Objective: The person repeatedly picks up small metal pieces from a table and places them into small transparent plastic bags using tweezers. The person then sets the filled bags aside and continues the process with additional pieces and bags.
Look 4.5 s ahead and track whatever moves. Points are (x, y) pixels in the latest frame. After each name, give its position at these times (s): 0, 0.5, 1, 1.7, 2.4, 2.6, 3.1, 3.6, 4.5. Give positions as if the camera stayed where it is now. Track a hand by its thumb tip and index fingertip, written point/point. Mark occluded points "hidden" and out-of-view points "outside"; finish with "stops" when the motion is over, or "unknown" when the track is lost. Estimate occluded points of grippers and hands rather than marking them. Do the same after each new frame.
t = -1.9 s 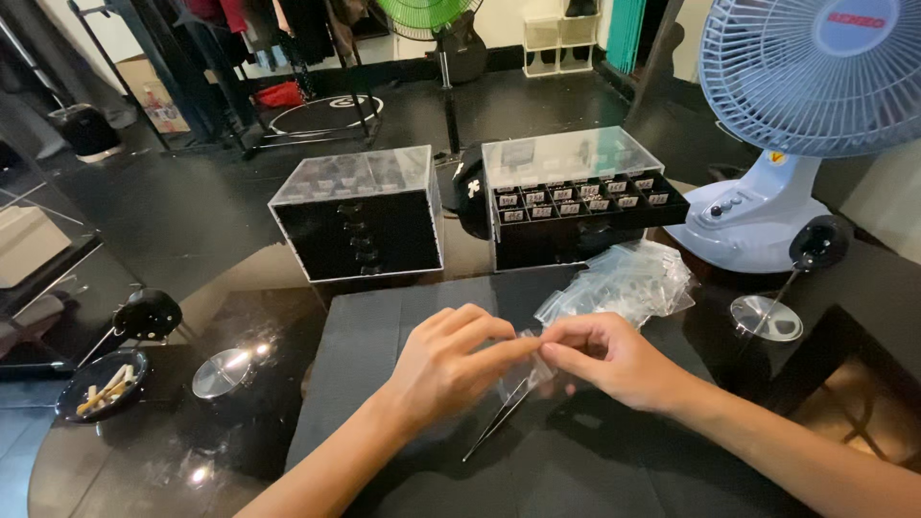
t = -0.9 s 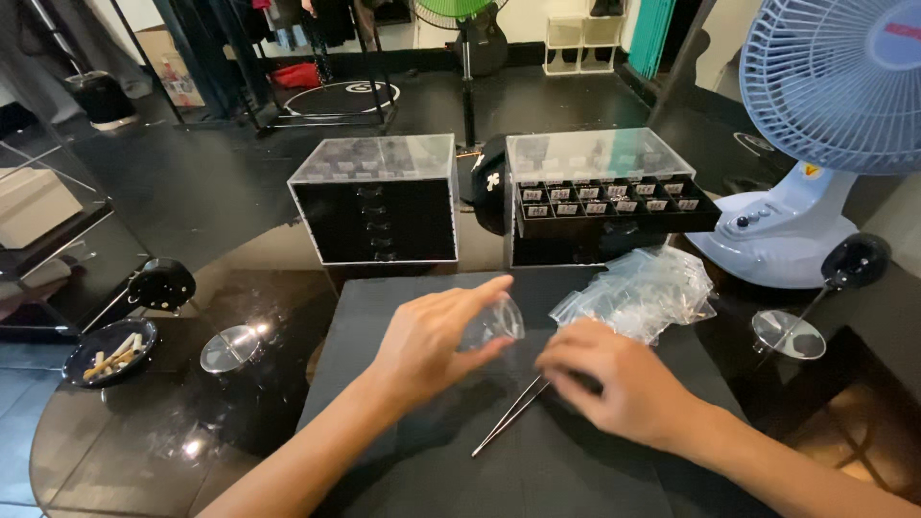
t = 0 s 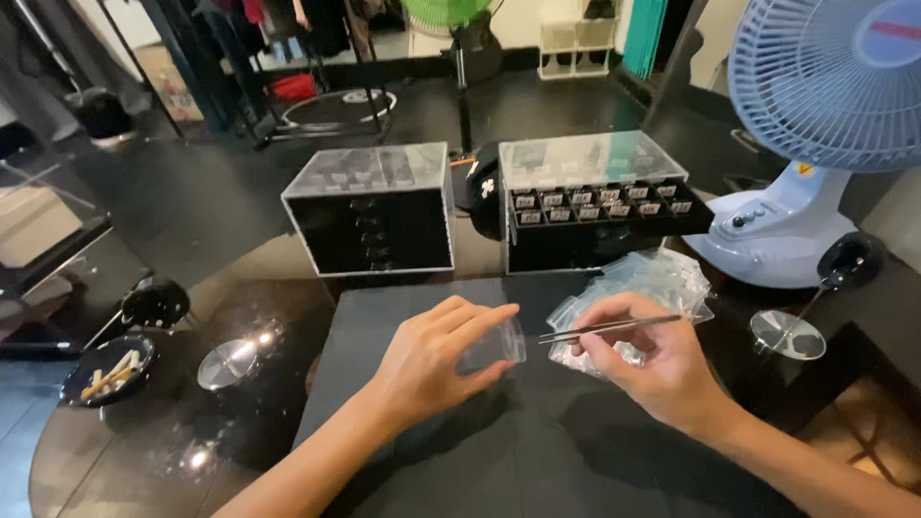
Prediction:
metal tweezers: (607, 328) (596, 331) (569, 344) (554, 359) (547, 332) (522, 319) (427, 301) (517, 339) (547, 398)
small clear zip bag: (497, 344) (498, 348) (508, 357) (514, 364) (468, 332) (403, 279) (368, 266) (367, 284) hidden
tiny metal piece: hidden hidden hidden hidden (495, 338) (476, 323) (402, 304) hidden hidden
left hand: (511, 361)/(514, 309) (521, 366)/(517, 316) (523, 366)/(535, 328) (517, 373)/(542, 341) (486, 347)/(494, 302) (429, 290)/(417, 248) (403, 277)/(387, 238) (400, 293)/(386, 261) (391, 365)/(413, 334)
right hand: (583, 340)/(579, 332) (597, 331)/(591, 329) (560, 352)/(563, 344) (554, 365)/(546, 356) (574, 328)/(575, 327) (551, 312)/(549, 308) (457, 299)/(457, 296) (522, 341)/(521, 333) (597, 344)/(598, 329)

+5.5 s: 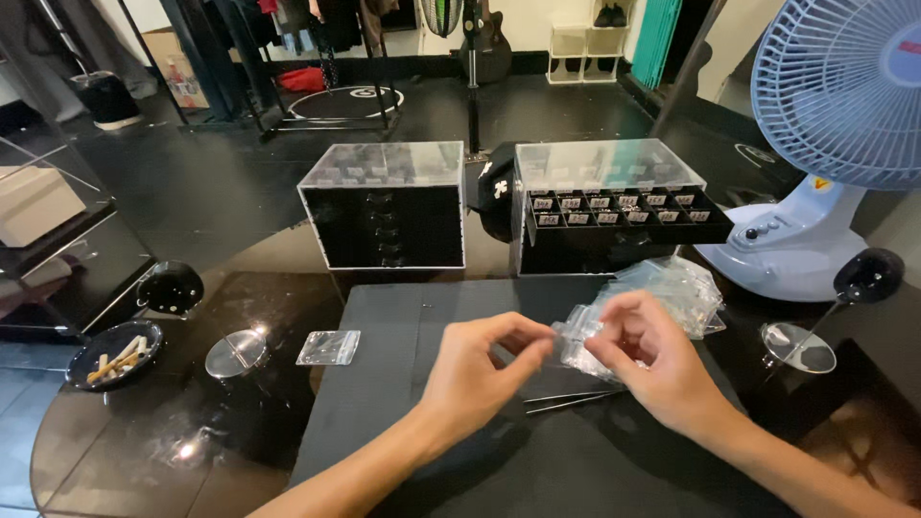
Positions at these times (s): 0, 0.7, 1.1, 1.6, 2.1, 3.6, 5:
metal tweezers: (573, 400) (573, 400) (573, 400) (573, 400) (573, 400) (600, 343) (574, 330)
small clear zip bag: (576, 338) (573, 377) (582, 400) (579, 384) (564, 367) (525, 350) (490, 332)
left hand: (548, 344)/(555, 343) (570, 381)/(582, 359) (561, 384)/(577, 376) (566, 385)/(567, 384) (580, 403)/(577, 340) (542, 367)/(543, 322) (509, 354)/(515, 305)
right hand: (591, 344)/(602, 324) (579, 376)/(557, 386) (570, 401)/(587, 412) (572, 386)/(584, 400) (577, 377)/(590, 383) (618, 354)/(612, 345) (597, 334)/(594, 334)

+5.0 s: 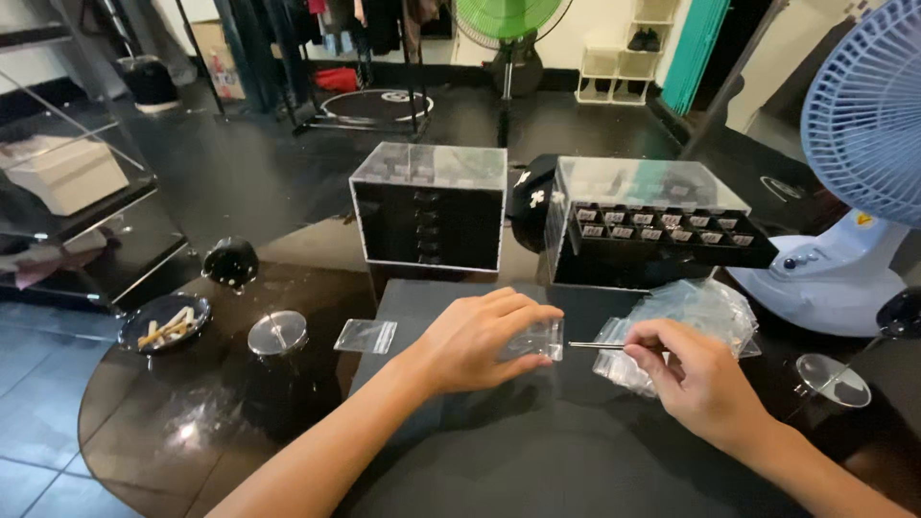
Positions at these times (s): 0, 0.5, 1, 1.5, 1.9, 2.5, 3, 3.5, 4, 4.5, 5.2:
metal tweezers: (616, 345) (494, 308) (467, 301) (564, 352) (626, 411) (651, 406) stops
small clear zip bag: (534, 340) (442, 256) (439, 263) (383, 314) (367, 339) (374, 339) stops
small clear zip bag: hidden hidden hidden hidden hidden hidden hidden (679, 349) (625, 374) (624, 382) (616, 423)
left hand: (547, 363)/(557, 316) (461, 275)/(456, 235) (454, 280)/(452, 246) (396, 335)/(400, 309) (376, 361)/(391, 330) (489, 379)/(495, 365) (572, 401)/(568, 394) (577, 396)/(573, 395) (619, 398)/(612, 374) (624, 394)/(596, 398) (621, 397)/(625, 385)
right hand: (634, 352)/(630, 351) (521, 306)/(520, 305) (500, 297)/(502, 299) (587, 353)/(589, 361) (616, 411)/(623, 414) (655, 372)/(655, 366) (650, 362)/(654, 360) (682, 332)/(683, 335) (646, 366)/(639, 372) (636, 379)/(637, 396) (632, 394)/(625, 394)

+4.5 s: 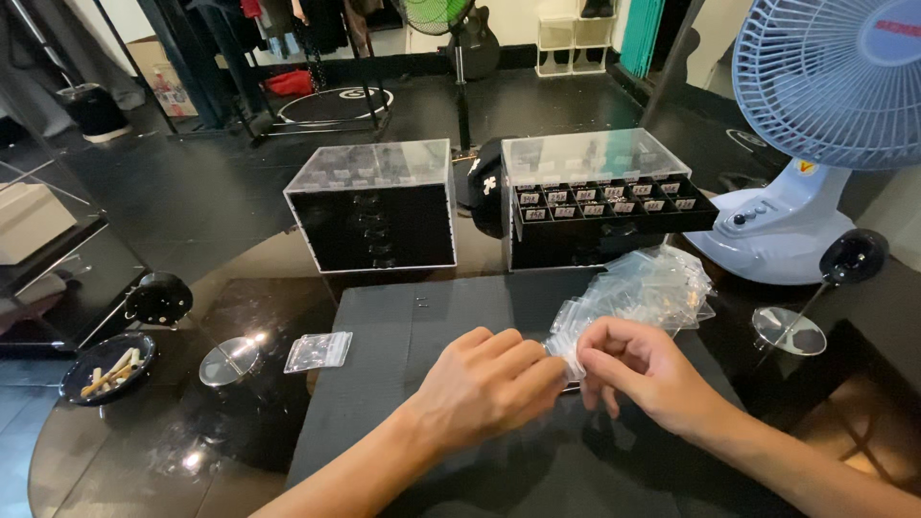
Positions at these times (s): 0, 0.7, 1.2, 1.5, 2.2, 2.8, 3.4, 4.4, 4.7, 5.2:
metal tweezers: (571, 388) (571, 388) (571, 388) (571, 388) (571, 388) (571, 388) (560, 380) (576, 367) (571, 372) (575, 364)
small clear zip bag: (567, 360) (562, 402) (551, 397) (552, 411) (555, 401) (553, 376) (518, 348) (534, 372) (533, 368) (534, 364)
left hand: (565, 373)/(538, 380) (564, 375)/(566, 363) (548, 365)/(571, 374) (563, 373)/(564, 386) (548, 365)/(565, 380) (573, 391)/(572, 353) (535, 366)/(528, 322) (553, 391)/(555, 347) (554, 384)/(551, 341) (555, 386)/(551, 336)
right hand: (581, 354)/(585, 370) (576, 370)/(572, 370) (574, 384)/(575, 391) (567, 388)/(574, 398) (570, 385)/(571, 391) (577, 375)/(585, 378) (572, 385)/(583, 385) (572, 373)/(569, 373) (565, 385)/(561, 371) (572, 377)/(568, 363)

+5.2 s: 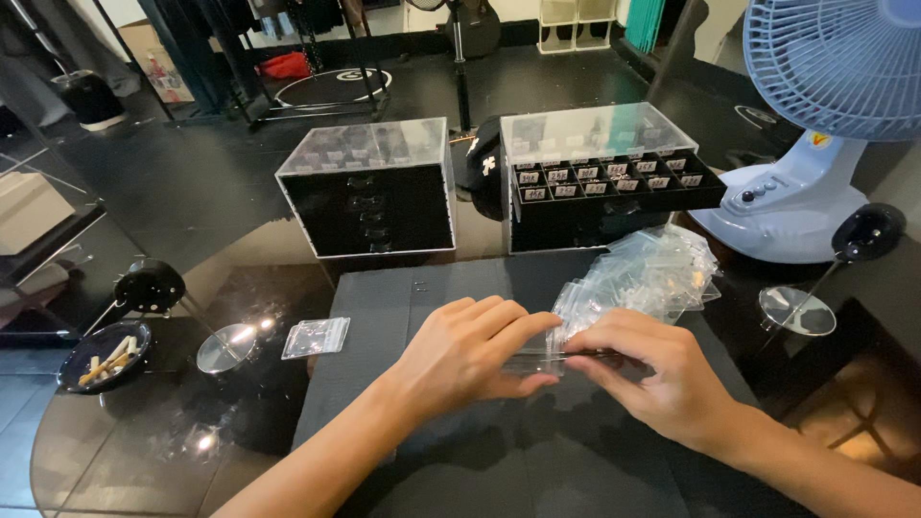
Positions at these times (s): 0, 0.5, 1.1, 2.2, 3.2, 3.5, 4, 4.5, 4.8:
metal tweezers: (576, 354) (579, 352) (567, 334) (524, 368) (437, 271) (441, 268) (563, 396) (576, 406) (576, 406)
small clear zip bag: (534, 353) (529, 348) (484, 328) (460, 312) (359, 237) (357, 236) (315, 313) (320, 334) (312, 341)
tiny metal piece: hidden hidden (506, 392) (487, 381) (412, 281) (422, 285) stops
left hand: (556, 374)/(552, 323) (550, 371)/(547, 318) (503, 350)/(508, 299) (481, 331)/(477, 285) (390, 251)/(374, 211) (384, 251)/(369, 211) (329, 325)/(330, 301) (342, 339)/(342, 299) (479, 357)/(468, 329)
right hand: (573, 366)/(569, 351) (580, 361)/(579, 350) (588, 337)/(587, 336) (542, 364)/(533, 358) (448, 269)/(444, 264) (457, 266)/(452, 260) (572, 398)/(577, 396) (612, 342)/(609, 344) (606, 319)/(591, 317)

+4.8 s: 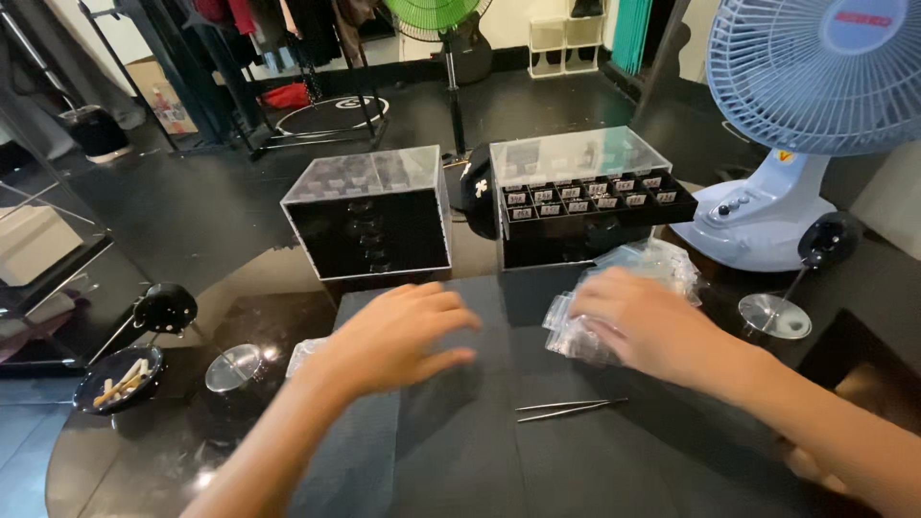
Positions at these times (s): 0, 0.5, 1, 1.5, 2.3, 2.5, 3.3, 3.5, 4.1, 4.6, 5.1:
metal tweezers: (571, 409) (571, 409) (571, 409) (571, 409) (571, 409) (571, 409) (555, 395) (555, 323) (547, 330) (552, 340) (549, 304)
small clear zip bag: hidden (575, 331) (528, 361) (519, 373) (544, 362) (528, 357) (494, 325) (491, 321) (508, 329) (512, 339) (480, 318)
left hand: (470, 363)/(460, 338) (495, 337)/(490, 332) (515, 339)/(535, 321) (499, 324)/(524, 341) (549, 371)/(540, 353) (541, 377)/(540, 325) (506, 336)/(509, 299) (505, 337)/(505, 293) (521, 348)/(526, 304) (527, 354)/(530, 310) (499, 336)/(500, 286)
right hand: (589, 325)/(576, 324) (569, 313)/(561, 307) (547, 339)/(539, 332) (534, 350)/(537, 358) (548, 362)/(545, 359) (536, 353)/(537, 351) (561, 395)/(565, 390) (566, 333)/(557, 321) (555, 338)/(550, 327) (541, 342)/(539, 341) (555, 303)/(556, 306)

